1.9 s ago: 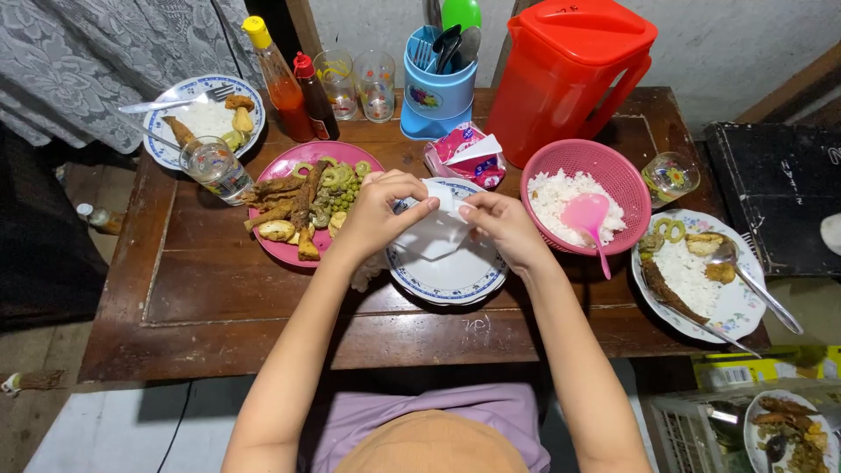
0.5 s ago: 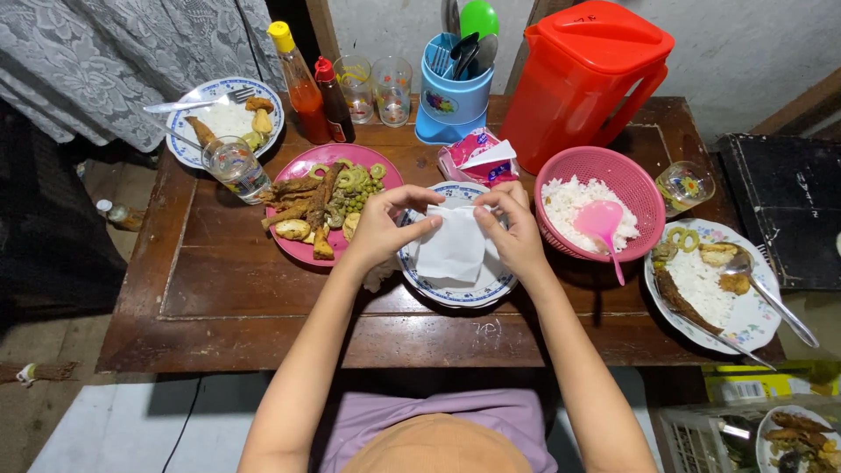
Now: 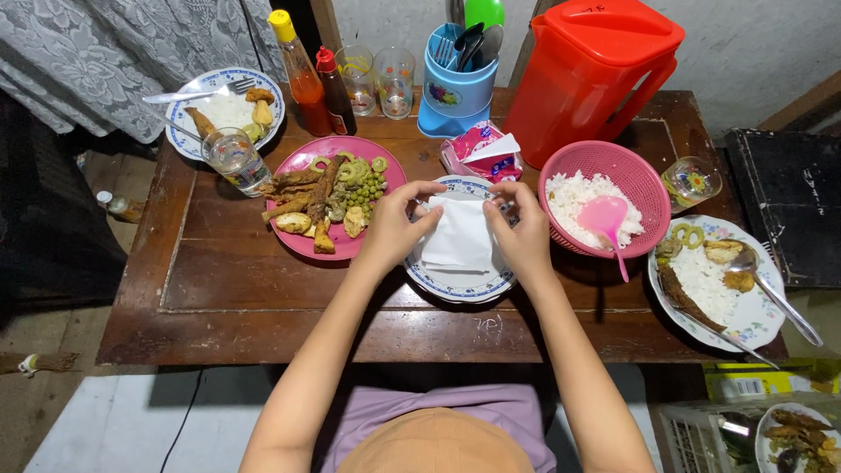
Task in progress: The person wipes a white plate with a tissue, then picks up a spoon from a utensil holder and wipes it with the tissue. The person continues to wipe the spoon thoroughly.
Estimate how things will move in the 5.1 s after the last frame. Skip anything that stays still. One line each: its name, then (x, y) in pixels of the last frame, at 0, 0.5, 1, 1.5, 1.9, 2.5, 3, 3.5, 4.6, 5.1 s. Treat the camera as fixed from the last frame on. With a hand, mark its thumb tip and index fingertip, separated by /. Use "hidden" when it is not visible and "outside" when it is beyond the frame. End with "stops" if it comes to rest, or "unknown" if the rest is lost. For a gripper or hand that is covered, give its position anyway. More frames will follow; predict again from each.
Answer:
white tissue: (457, 235) (443, 234) (441, 255) (457, 217) (465, 263) (446, 221) (444, 235) (456, 231) (443, 224) (454, 219)
left hand: (440, 212)/(442, 188) (418, 210)/(440, 186) (414, 210)/(438, 188) (412, 211)/(436, 189) (412, 210)/(436, 190) (414, 211)/(435, 189) (432, 215)/(439, 195) (445, 236)/(447, 221) (425, 220)/(431, 215) (436, 243)/(445, 229)
right hand: (485, 202)/(490, 189) (453, 245)/(446, 220) (456, 261)/(446, 253) (468, 234)/(457, 227) (467, 256)/(458, 260) (470, 241)/(443, 222) (475, 235)/(457, 226) (497, 225)/(485, 192) (490, 239)/(480, 207) (481, 247)/(471, 213)

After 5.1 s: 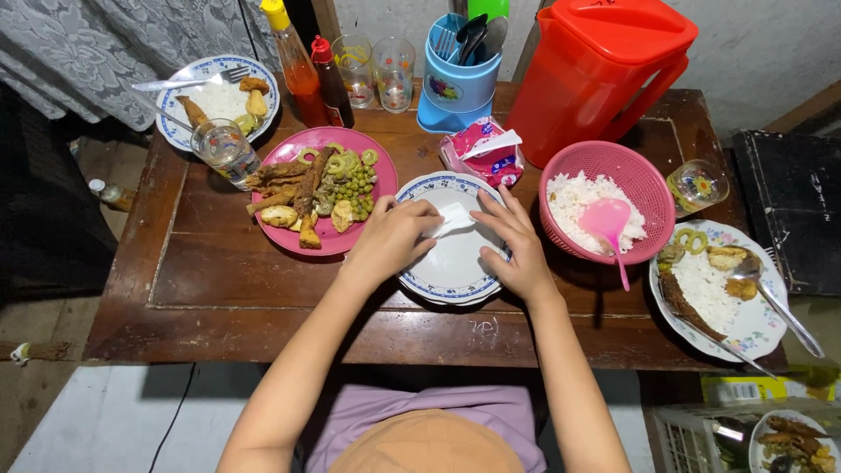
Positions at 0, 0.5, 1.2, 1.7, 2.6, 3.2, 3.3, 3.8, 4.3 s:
white tissue: (451, 219) (446, 254) (459, 200) (468, 262) (438, 231) (476, 212) (478, 215) (470, 264) (430, 231)
left hand: (432, 244)/(441, 229) (420, 265)/(417, 273) (444, 210)/(445, 213) (455, 257)/(456, 266) (428, 211)/(425, 216) (458, 207)/(464, 219) (461, 213)/(465, 225) (449, 252)/(456, 266) (403, 213)/(407, 230)
right hand: (478, 250)/(469, 214) (477, 250)/(466, 220) (479, 247)/(472, 213) (476, 245)/(478, 198) stops

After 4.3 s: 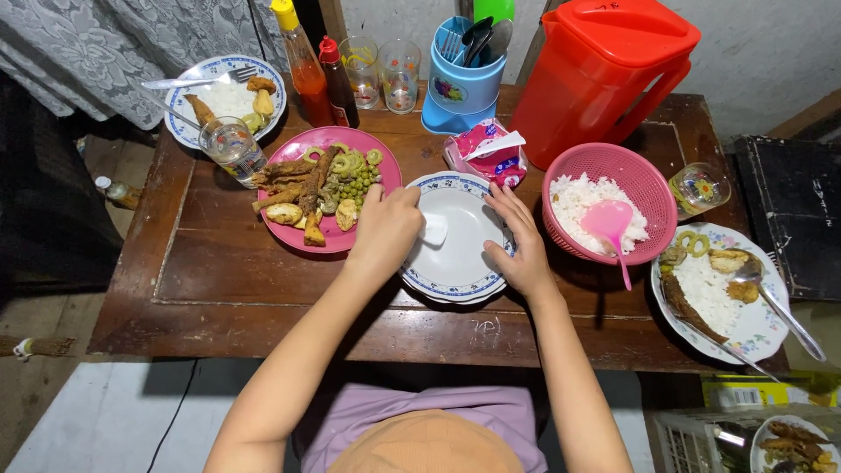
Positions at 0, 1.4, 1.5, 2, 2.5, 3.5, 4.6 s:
white tissue: (434, 230) (474, 271) (474, 272) (430, 265) (432, 203) (479, 199) (470, 283)
left hand: (407, 212)/(410, 229) (459, 260)/(459, 271) (454, 269)/(454, 277) (413, 241)/(408, 250) (422, 184)/(417, 191) (464, 196)/(464, 206) (451, 273)/(464, 276)
right hand: (481, 243)/(484, 199) (481, 244)/(484, 200) (481, 244)/(484, 199) (480, 244)/(484, 199) (481, 244)/(484, 199) (482, 244)/(485, 197) (486, 240)/(498, 187)

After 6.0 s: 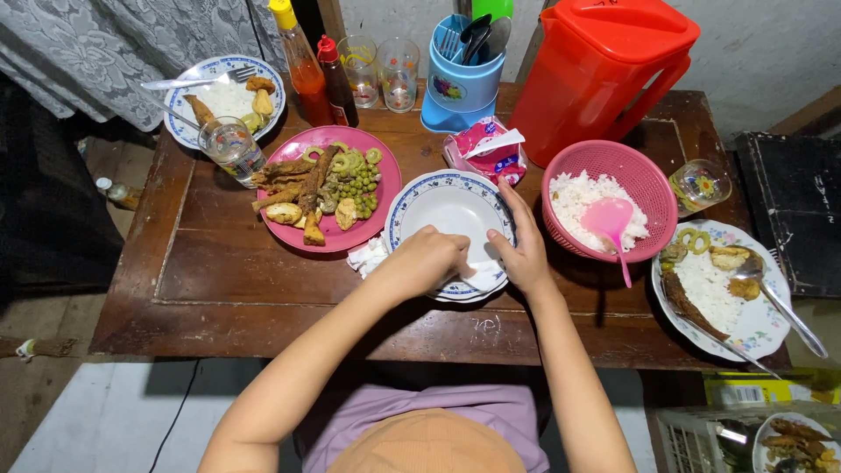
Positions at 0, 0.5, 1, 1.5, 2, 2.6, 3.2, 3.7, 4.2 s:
white tissue: (482, 275) (417, 227) (431, 197) (449, 199) (472, 215) (438, 247) (456, 206) (486, 230) (467, 275)
left hand: (458, 270)/(465, 280) (395, 216)/(395, 229) (424, 193)/(415, 199) (439, 194)/(433, 199) (459, 206)/(456, 220) (421, 232)/(423, 248) (438, 196)/(440, 208) (477, 221)/(475, 233) (446, 267)/(449, 279)

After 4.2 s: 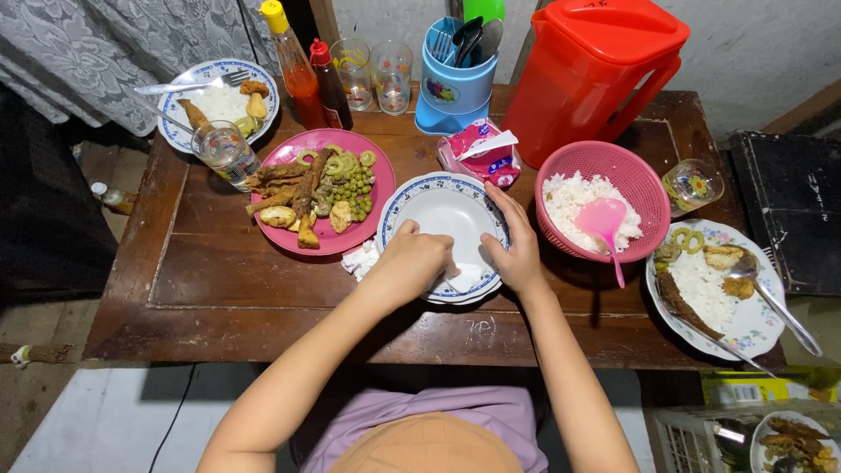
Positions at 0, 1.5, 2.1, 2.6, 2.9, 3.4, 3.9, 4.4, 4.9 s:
white tissue: (461, 277) (445, 210) (473, 228) (448, 267) (412, 249) (457, 212) (479, 238) (442, 275) (411, 204)
left hand: (440, 270)/(443, 282) (437, 213)/(436, 215) (471, 230)/(470, 234) (442, 266)/(451, 268) (413, 251)/(413, 254) (452, 208)/(450, 217) (478, 239)/(479, 243) (437, 275)/(441, 274) (409, 206)/(406, 210)

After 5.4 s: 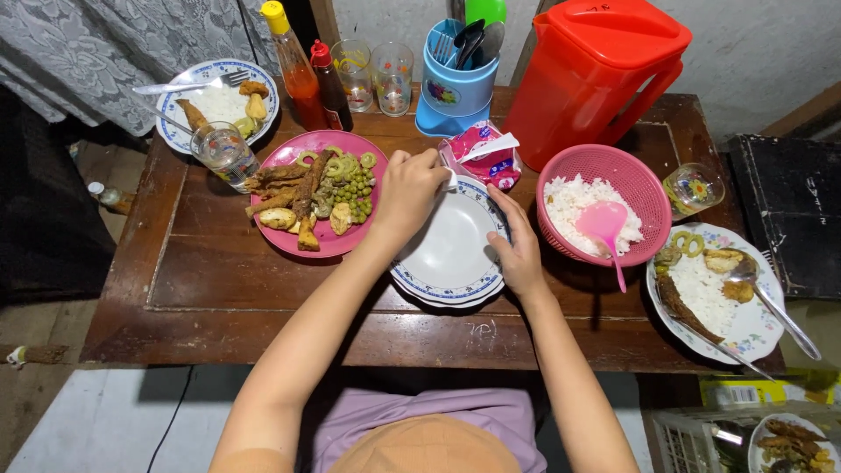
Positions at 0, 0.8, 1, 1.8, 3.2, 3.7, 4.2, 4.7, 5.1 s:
white tissue: (449, 181) (498, 231) (495, 258) (407, 219) (497, 228) (477, 287) (400, 248) (399, 211) (423, 220)
left hand: (446, 178)/(446, 185) (492, 233)/(498, 230) (490, 257)/(496, 254) (407, 230)/(401, 230) (493, 224)/(497, 219) (478, 286)/(483, 282) (395, 248)/(397, 242) (393, 215)/(395, 216) (420, 216)/(419, 221)
right hand: (488, 233)/(489, 192) (518, 225)/(496, 187) (521, 225)/(496, 187) (502, 223)/(493, 189) (514, 223)/(495, 188) stops

